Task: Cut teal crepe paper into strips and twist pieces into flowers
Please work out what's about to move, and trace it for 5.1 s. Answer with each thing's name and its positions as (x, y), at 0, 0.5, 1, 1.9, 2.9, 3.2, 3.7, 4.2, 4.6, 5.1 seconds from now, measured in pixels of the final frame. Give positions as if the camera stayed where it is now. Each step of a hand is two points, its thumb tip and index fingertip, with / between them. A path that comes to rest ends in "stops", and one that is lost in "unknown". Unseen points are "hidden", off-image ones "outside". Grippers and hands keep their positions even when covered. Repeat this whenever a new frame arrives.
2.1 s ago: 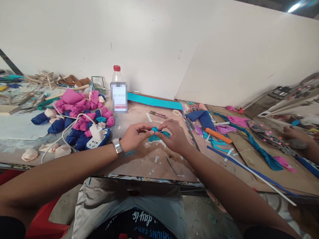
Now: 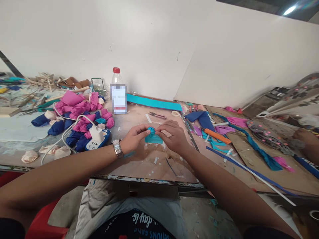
teal crepe paper flower: (153, 135) (153, 137) (152, 138) (155, 127) (156, 127) (156, 128) (153, 133) (153, 136) (154, 133) (155, 129)
left hand: (153, 130)/(155, 130) (153, 130)/(159, 131) (152, 131)/(159, 134) (153, 127)/(150, 133) (154, 128)/(149, 132) (152, 127)/(146, 132) (157, 138)/(156, 135) (158, 144)/(160, 145) (159, 141)/(157, 142) (156, 135)/(151, 141)
right hand: (156, 131)/(156, 132) (155, 132)/(158, 133) (154, 136)/(148, 129) (157, 130)/(159, 127) (160, 126)/(162, 125) (159, 126)/(161, 125) (154, 132)/(155, 130) (153, 135)/(155, 133) (151, 136)/(155, 135) (153, 133)/(153, 134)

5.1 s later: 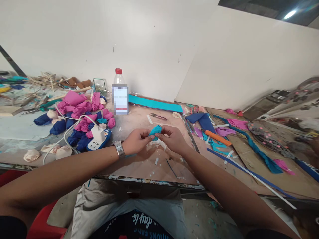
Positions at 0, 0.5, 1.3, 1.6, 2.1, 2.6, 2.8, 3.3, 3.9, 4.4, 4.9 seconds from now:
teal crepe paper flower: (156, 130) (155, 130) (154, 127) (153, 127) (154, 128) (154, 129) (154, 129) (155, 134) (157, 140) stops
right hand: (154, 134)/(154, 135) (153, 135)/(153, 137) (155, 135)/(153, 135) (155, 135)/(153, 134) (156, 134)/(157, 134) (155, 135)/(160, 133) (155, 134)/(162, 132) (154, 138)/(156, 124) (154, 135)/(154, 136) stops

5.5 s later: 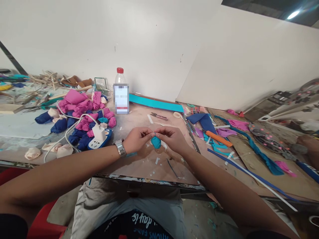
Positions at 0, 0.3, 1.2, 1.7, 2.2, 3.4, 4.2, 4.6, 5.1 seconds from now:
teal crepe paper flower: (156, 141) (155, 141) (152, 139) (150, 137) (149, 135) stops
left hand: (156, 134)/(154, 139) (157, 135)/(155, 138) (157, 136)/(154, 139) (157, 144)/(154, 135) (157, 142)/(154, 134) (157, 137)/(153, 135) (155, 138)/(153, 135) (156, 137)/(153, 136) (156, 138)/(152, 131)
right hand: (155, 134)/(154, 133) (155, 134)/(154, 133) (153, 137)/(154, 136) (154, 137)/(158, 137) (155, 135)/(159, 136) (155, 137)/(155, 137) stops

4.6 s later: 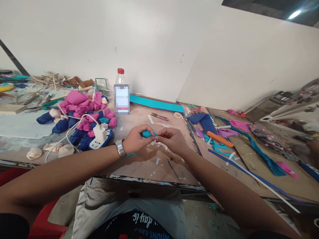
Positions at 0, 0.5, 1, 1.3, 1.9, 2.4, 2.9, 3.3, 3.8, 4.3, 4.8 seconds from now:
left hand: (157, 137)/(153, 136) (156, 139)/(152, 131) (157, 140)/(153, 133) (157, 140)/(154, 134) (157, 136)/(153, 133) (157, 139)/(154, 134) (157, 139)/(154, 133) (158, 138)/(154, 129) (155, 141)/(156, 134) (156, 140)/(154, 135) (156, 138)/(152, 135)
right hand: (154, 138)/(156, 137) (155, 137)/(156, 136) (155, 135)/(155, 135) (157, 135)/(156, 137) (156, 136)/(153, 137) (155, 136)/(154, 134) (157, 135)/(156, 135) (160, 134)/(155, 136) (157, 135)/(156, 132) stops

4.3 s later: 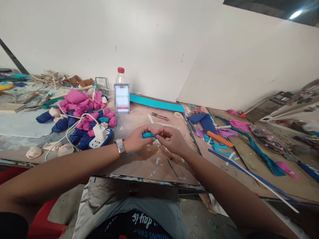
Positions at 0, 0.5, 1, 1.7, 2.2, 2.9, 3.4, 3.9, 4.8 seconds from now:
left hand: (156, 140)/(154, 135) (156, 138)/(152, 135) (155, 140)/(152, 133) (155, 137)/(152, 131) (160, 138)/(155, 131) (158, 136)/(156, 130) (158, 135)/(155, 129) (159, 136)/(154, 131) (158, 136)/(154, 127)

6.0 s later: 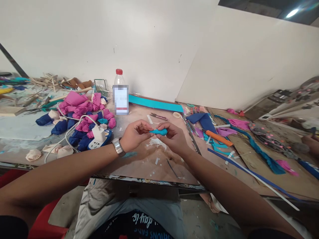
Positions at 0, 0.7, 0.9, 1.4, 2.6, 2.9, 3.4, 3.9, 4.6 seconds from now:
teal crepe paper flower: (159, 132) (160, 133) (160, 134) (162, 134) (163, 133) (162, 133) (161, 123) (106, 110) (96, 117)
left hand: (156, 135)/(151, 129) (155, 135)/(149, 130) (156, 136)/(150, 131) (156, 137)/(151, 130) (157, 135)/(153, 133) (156, 133)/(152, 133) (158, 136)/(155, 135) (158, 147)/(159, 146) (158, 148)/(159, 145)
right hand: (157, 135)/(159, 130) (156, 136)/(158, 130) (153, 138)/(156, 131) (154, 136)/(157, 132) (155, 135)/(158, 132) (154, 136)/(157, 130) (153, 127)/(157, 121) (107, 116)/(105, 107) (99, 120)/(92, 116)

